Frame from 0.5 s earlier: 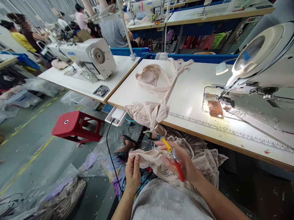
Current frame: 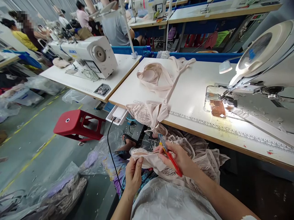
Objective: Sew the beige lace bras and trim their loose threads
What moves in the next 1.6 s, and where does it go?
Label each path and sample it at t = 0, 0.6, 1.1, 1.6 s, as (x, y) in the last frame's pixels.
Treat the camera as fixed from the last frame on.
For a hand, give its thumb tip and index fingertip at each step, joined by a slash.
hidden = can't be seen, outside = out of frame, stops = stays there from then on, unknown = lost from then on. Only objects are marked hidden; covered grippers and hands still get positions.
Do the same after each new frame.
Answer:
red and yellow thread snips: (170, 156) (170, 157) (163, 159) (164, 156)
left hand: (141, 158)/(146, 156) (141, 157)/(146, 154) (139, 156)/(136, 143) (151, 152)/(153, 155)
right hand: (159, 156)/(162, 157) (160, 153)/(163, 153) (161, 155)/(159, 154) (157, 153)/(157, 150)

